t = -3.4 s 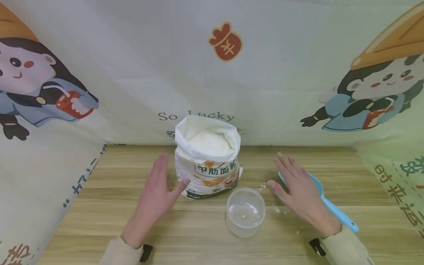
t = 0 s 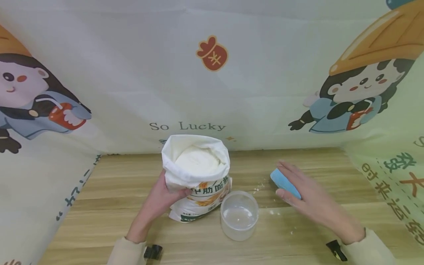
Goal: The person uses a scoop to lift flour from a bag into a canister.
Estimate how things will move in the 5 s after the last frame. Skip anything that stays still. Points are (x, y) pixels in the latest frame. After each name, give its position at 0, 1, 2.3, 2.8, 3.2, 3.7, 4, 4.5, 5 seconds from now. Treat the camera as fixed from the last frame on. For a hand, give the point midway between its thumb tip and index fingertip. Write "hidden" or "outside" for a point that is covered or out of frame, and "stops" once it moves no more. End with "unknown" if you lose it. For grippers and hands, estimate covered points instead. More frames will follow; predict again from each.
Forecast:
blue plastic scoop: (289, 186) (296, 188) (296, 183) (281, 168) (249, 154) (223, 156) (222, 157) (220, 161) (216, 161)
right hand: (267, 174) (298, 193) (304, 190) (293, 174) (271, 160) (246, 159) (239, 158) (234, 159) (232, 161)

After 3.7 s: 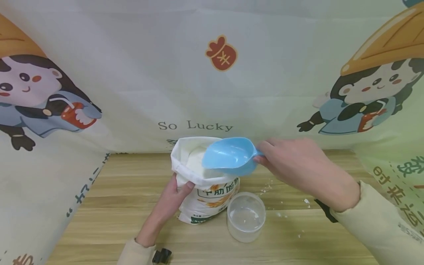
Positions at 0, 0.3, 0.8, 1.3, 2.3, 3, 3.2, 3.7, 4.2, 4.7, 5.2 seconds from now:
blue plastic scoop: (234, 157) (230, 158) (229, 162) (224, 163) (213, 162) (209, 160) (209, 160) (215, 159) (224, 153) (238, 154) (254, 161)
right hand: (253, 160) (246, 159) (242, 160) (239, 162) (225, 166) (222, 164) (221, 163) (229, 163) (239, 159) (252, 161) (268, 168)

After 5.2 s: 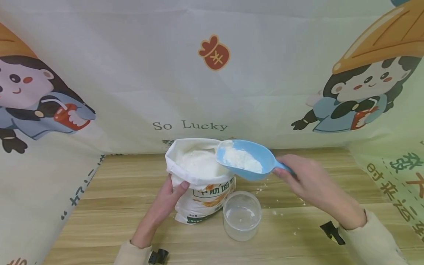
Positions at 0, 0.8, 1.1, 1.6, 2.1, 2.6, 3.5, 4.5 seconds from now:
blue plastic scoop: (249, 160) (271, 183) (277, 190) (276, 196) (272, 198) (269, 197) (260, 200) (268, 195)
clear plastic canister: (242, 216) (242, 216) (242, 216) (242, 216) (242, 216) (242, 216) (242, 216) (255, 212)
right hand: (263, 167) (284, 185) (289, 188) (287, 193) (284, 193) (282, 192) (270, 191) (281, 183)

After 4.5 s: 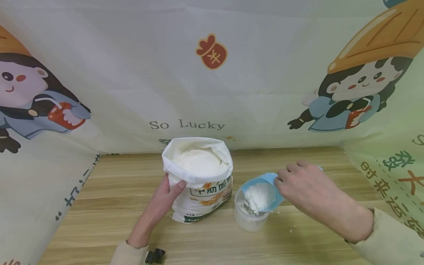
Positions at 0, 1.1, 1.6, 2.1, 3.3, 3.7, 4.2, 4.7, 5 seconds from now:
blue plastic scoop: (264, 193) (274, 189) (274, 181) (266, 168) (220, 152) (212, 156) (216, 161) (216, 163) (213, 164)
right hand: (278, 181) (285, 185) (288, 180) (282, 171) (238, 152) (227, 152) (231, 159) (232, 161) (229, 162)

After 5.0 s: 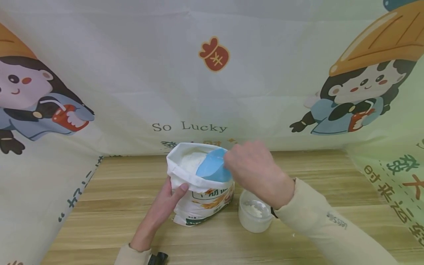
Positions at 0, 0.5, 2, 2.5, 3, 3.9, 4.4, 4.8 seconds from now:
blue plastic scoop: (215, 166) (211, 165) (206, 163) (204, 162) (204, 162) (210, 160) (216, 157) (222, 157)
right hand: (231, 164) (227, 164) (216, 165) (216, 164) (217, 164) (224, 162) (232, 161) (239, 161)

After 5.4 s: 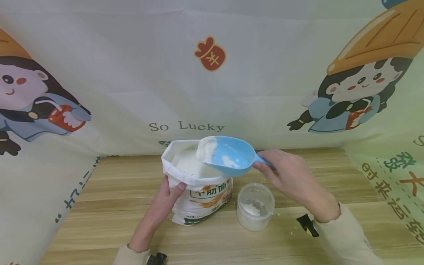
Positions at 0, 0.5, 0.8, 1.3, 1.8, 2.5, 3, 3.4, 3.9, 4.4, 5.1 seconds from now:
blue plastic scoop: (230, 155) (247, 157) (257, 161) (270, 171) (285, 184) (288, 194) (286, 195) (284, 193) (281, 193) (278, 193) (272, 193)
right hand: (247, 161) (262, 164) (270, 168) (282, 177) (295, 187) (299, 193) (296, 191) (298, 189) (291, 187) (285, 188) (287, 183)

